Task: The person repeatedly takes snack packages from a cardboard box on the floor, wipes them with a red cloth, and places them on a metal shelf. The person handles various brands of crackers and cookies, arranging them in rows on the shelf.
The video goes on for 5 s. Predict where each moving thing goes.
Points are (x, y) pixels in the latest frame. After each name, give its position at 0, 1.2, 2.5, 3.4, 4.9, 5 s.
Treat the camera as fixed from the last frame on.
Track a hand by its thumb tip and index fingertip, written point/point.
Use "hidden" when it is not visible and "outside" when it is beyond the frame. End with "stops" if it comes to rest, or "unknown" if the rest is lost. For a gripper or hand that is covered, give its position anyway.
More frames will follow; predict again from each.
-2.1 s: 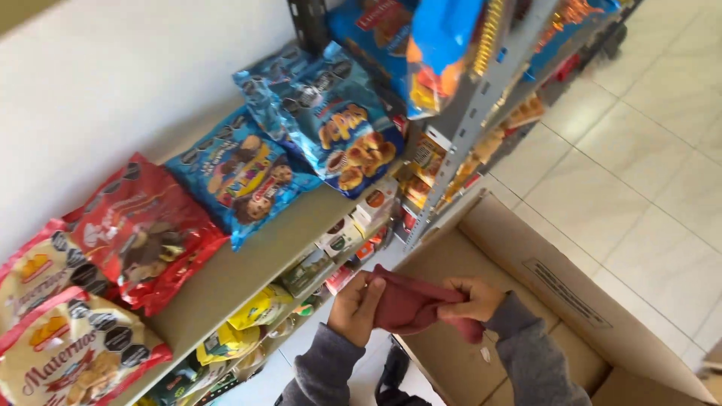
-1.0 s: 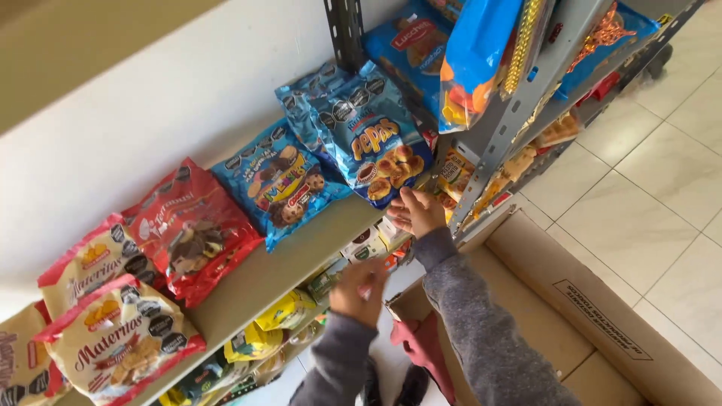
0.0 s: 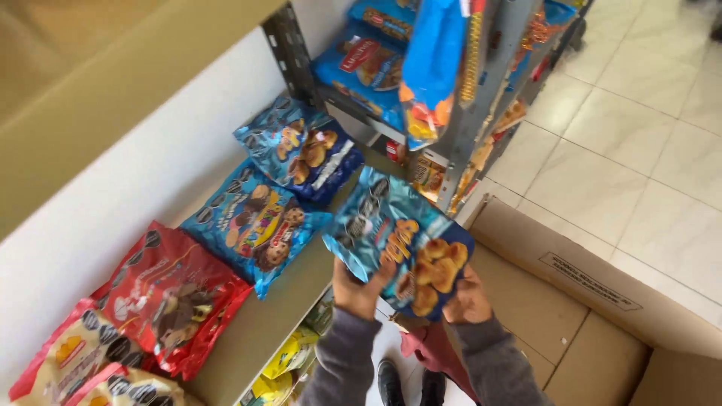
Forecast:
blue Pepas cookie bag: (398, 242) (492, 284) hidden (472, 290) hidden hidden
blue Pepas cookie bag: (296, 144) (296, 144) (282, 157) (315, 233) (492, 283) (490, 282)
left hand: (394, 262)/(357, 237) (479, 309)/(457, 298) (310, 174)/(297, 182) (346, 235)/(327, 229) (471, 291)/(458, 286) (472, 289)/(456, 280)
right hand: (446, 279)/(441, 248) (509, 319)/(529, 314) (316, 143)/(352, 125) (371, 220)/(367, 208) (525, 288)/(547, 278) (512, 280)/(534, 270)

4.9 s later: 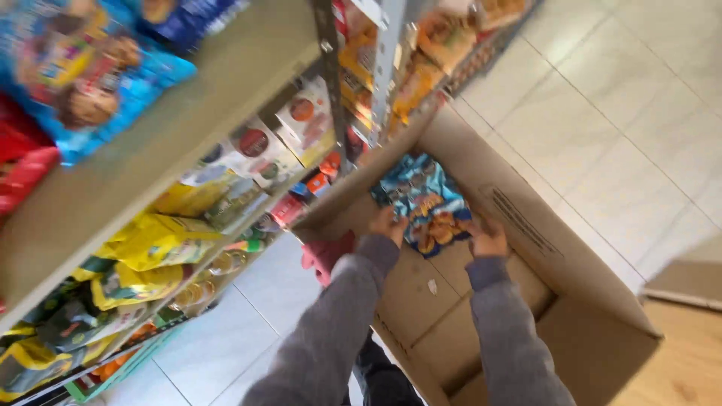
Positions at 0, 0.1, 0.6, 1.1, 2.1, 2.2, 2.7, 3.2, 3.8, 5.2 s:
blue Pepas cookie bag: (425, 205) (423, 202) (389, 209) (330, 221) (330, 221) (330, 221) (330, 221) (330, 221) (330, 221) hidden
blue Pepas cookie bag: (192, 17) (192, 17) (192, 17) outside outside outside (299, 114) (429, 217) (430, 210) (424, 200)
light blue Diversión cookie bag: (85, 68) (85, 68) (85, 68) (85, 68) (85, 68) (85, 68) (85, 68) (85, 68) (85, 68) (171, 98)
left hand: (404, 211)/(394, 204) (403, 208)/(389, 196) (187, 79)/(158, 58) (218, 77)/(168, 33) (247, 102)/(232, 53) (255, 113)/(239, 62) (241, 172)/(268, 156) (412, 212)/(400, 199) (409, 231)/(387, 213) (246, 174)/(162, 91)
right hand: (460, 216)/(487, 209) (447, 205)/(476, 198) (190, 53)/(218, 18) outside outside outside (328, 142)/(355, 113) (449, 235)/(448, 220) (453, 237)/(480, 248) (284, 144)/(269, 154)

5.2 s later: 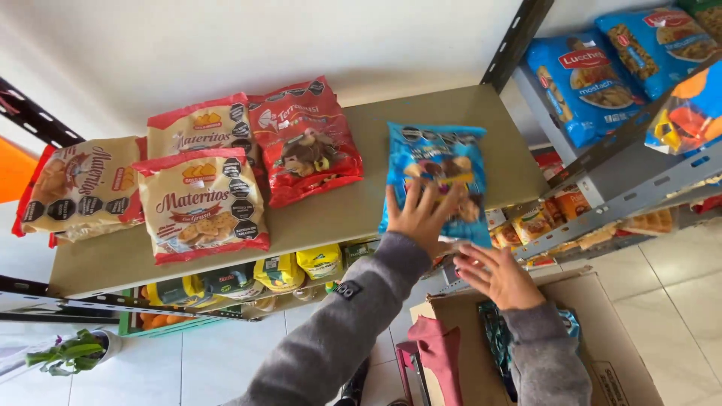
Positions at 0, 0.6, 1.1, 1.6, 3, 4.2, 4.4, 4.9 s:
light blue Diversión cookie bag: (437, 183) (507, 314) outside outside hidden outside stops
red Terrabusi cookie bags: (305, 141) (305, 141) hidden hidden (308, 130) (456, 274) (530, 334) outside
left hand: (444, 249)/(454, 183) (478, 349)/(499, 313) outside outside (325, 172)/(273, 165) (449, 304)/(413, 252) (528, 373)/(505, 310) outside
right hand: (494, 247)/(466, 244) (511, 336)/(507, 305) outside outside (343, 137)/(380, 128) (455, 265)/(463, 262) (537, 341)/(536, 322) outside/(533, 405)

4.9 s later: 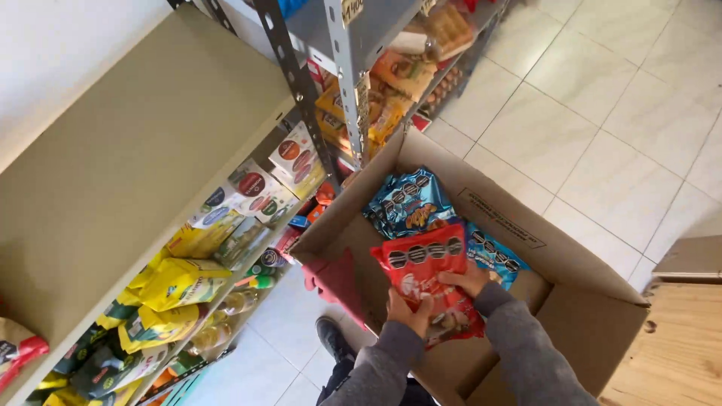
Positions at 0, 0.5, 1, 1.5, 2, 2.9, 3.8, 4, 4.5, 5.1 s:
red Terrabusi cookie bags: (431, 280) (366, 255) stops
cream Materitos cracker bags: (17, 350) (17, 350) (17, 350) (17, 350) outside outside (108, 257) (210, 254) (436, 301) (431, 335)
left hand: (431, 294)/(410, 285) (395, 278)/(358, 280) (405, 290)/(391, 282) (280, 288)/(271, 267) outside outside outside/(5, 301) (93, 277)/(121, 288) (416, 270)/(403, 294) (441, 316)/(423, 306)
right hand: (438, 272)/(434, 262) (372, 251)/(374, 242) (390, 281)/(382, 256) (285, 268)/(273, 258) outside/(7, 297) outside (92, 278)/(111, 261) (186, 252)/(241, 233) (483, 319)/(459, 292) (453, 327)/(461, 340)

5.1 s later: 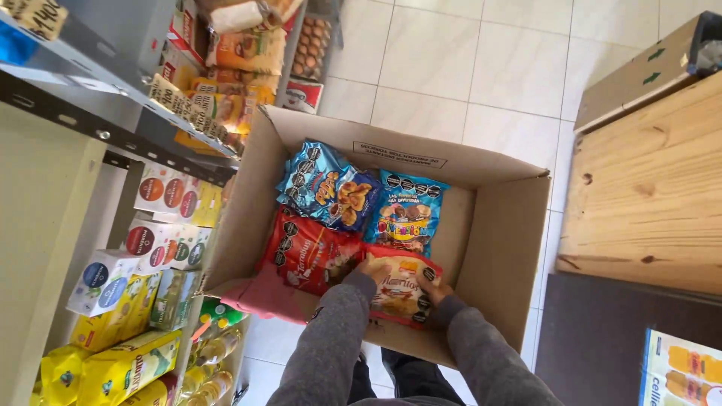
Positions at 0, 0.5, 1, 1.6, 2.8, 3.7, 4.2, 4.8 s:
cream Materitos cracker bag: outside outside outside outside (287, 328) (404, 291) (401, 278) hidden
left hand: (394, 264)/(380, 263) (377, 293)/(364, 287) (172, 391)/(150, 366) outside (259, 372)/(246, 331) (344, 300)/(346, 293) (313, 323)/(315, 316) outside
right hand: (401, 271)/(420, 277) (419, 306)/(438, 291) (224, 332)/(210, 318) outside (327, 320)/(312, 295) (416, 290)/(446, 266) (409, 282)/(412, 260) outside

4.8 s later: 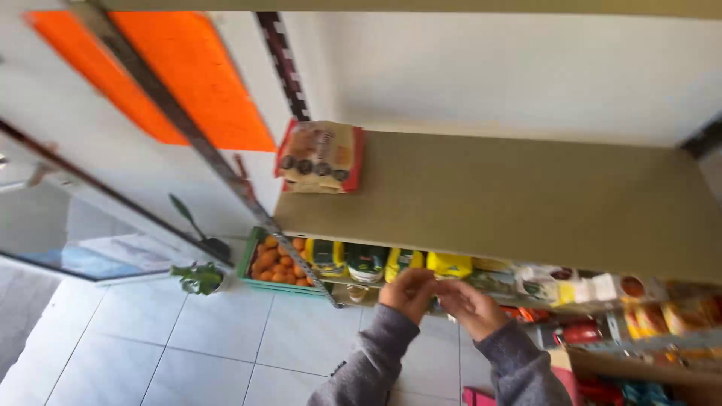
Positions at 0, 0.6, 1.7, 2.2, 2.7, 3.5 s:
cream Materitos cracker bags: (319, 156) (323, 154) (541, 338) outside outside outside
left hand: (434, 285)/(436, 278) (299, 153)/(283, 162) (528, 343)/(524, 306) outside outside outside
right hand: (443, 301)/(439, 281) (339, 160)/(357, 167) (575, 372)/(560, 341) outside outside outside

